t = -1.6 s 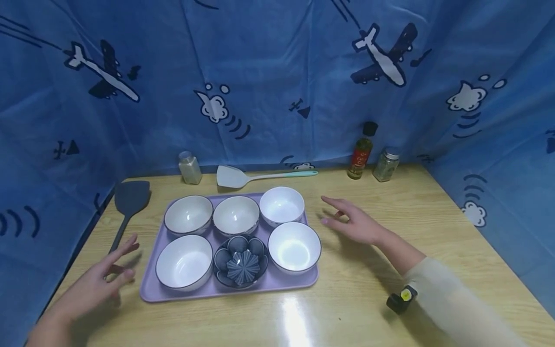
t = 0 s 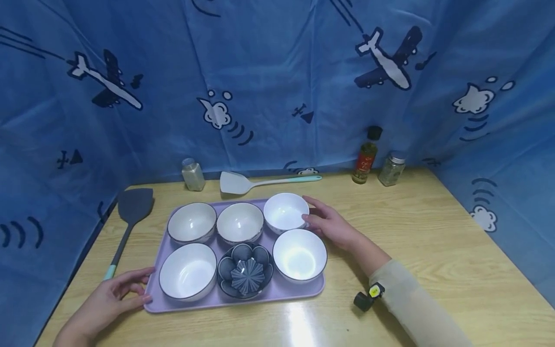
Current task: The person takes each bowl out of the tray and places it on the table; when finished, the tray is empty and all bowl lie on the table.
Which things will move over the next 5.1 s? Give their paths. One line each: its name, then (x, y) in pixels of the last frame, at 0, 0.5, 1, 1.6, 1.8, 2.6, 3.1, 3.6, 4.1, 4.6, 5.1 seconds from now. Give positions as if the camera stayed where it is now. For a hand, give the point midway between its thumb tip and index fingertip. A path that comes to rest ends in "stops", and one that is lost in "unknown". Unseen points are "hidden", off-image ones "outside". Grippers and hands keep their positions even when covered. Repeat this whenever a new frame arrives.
small white bowl: (286, 212) (287, 212) (295, 206) (331, 198) (332, 200) (326, 200) stops
right hand: (302, 204) (303, 205) (311, 200) (346, 194) (347, 196) (342, 197) (347, 197) (345, 199) (329, 214) (319, 231) (313, 237)

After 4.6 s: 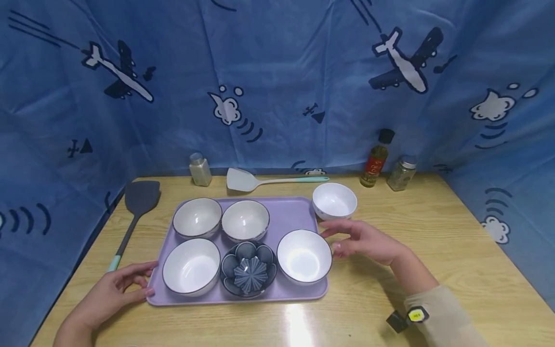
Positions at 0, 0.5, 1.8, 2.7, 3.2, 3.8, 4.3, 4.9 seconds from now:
white bowl with dark rim: (304, 257) (304, 257) (313, 252) (353, 224) (376, 206) (390, 196) (384, 196) (380, 197)
right hand: (325, 233) (319, 239) (324, 235) (361, 210) (387, 198) (400, 191) (395, 194) (391, 194)

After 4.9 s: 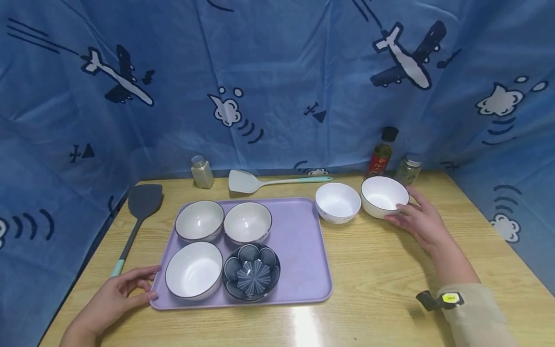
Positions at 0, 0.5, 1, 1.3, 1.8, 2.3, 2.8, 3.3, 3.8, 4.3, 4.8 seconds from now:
right hand: (396, 193) (393, 197) (406, 190) (405, 187) (376, 192) (346, 201) (313, 209) (285, 208) (267, 211) (264, 210) (272, 208)

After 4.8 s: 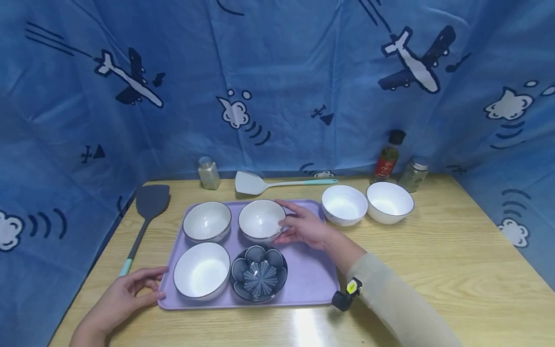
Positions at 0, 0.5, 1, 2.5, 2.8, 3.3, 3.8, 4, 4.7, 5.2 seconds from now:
cream bowl with dark rim: (262, 222) (277, 218) (300, 227) (357, 243) (353, 243) (352, 241) stops
right hand: (278, 209) (293, 206) (316, 216) (365, 231) (362, 230) (363, 228) (369, 228) (369, 226) (338, 239) (305, 254)

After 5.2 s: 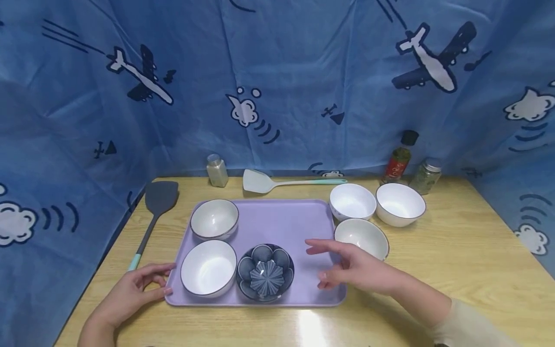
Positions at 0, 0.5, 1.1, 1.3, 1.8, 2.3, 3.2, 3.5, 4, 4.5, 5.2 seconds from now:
dark blue flower-patterned bowl: (265, 273) (265, 273) (265, 272) (265, 273) (268, 271) (292, 260) (371, 248) (393, 241) (416, 233) (418, 237) (416, 243)
right hand: (312, 255) (286, 253) (279, 254) (280, 254) (284, 251) (306, 238) (380, 229) (401, 225) (422, 221) (425, 225) (422, 229)

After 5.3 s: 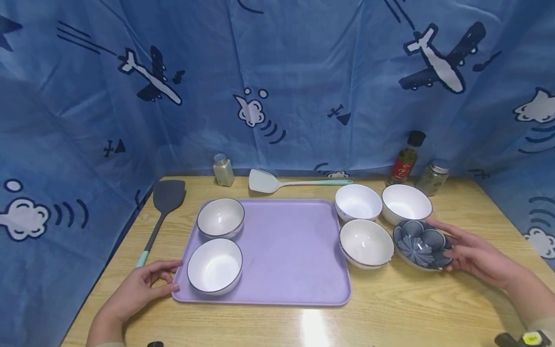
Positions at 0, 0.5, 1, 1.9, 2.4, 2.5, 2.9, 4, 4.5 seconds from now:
right hand: (428, 231) (429, 231) (437, 223) (398, 212) (358, 208) (347, 206) (321, 200) (260, 209) (245, 208)

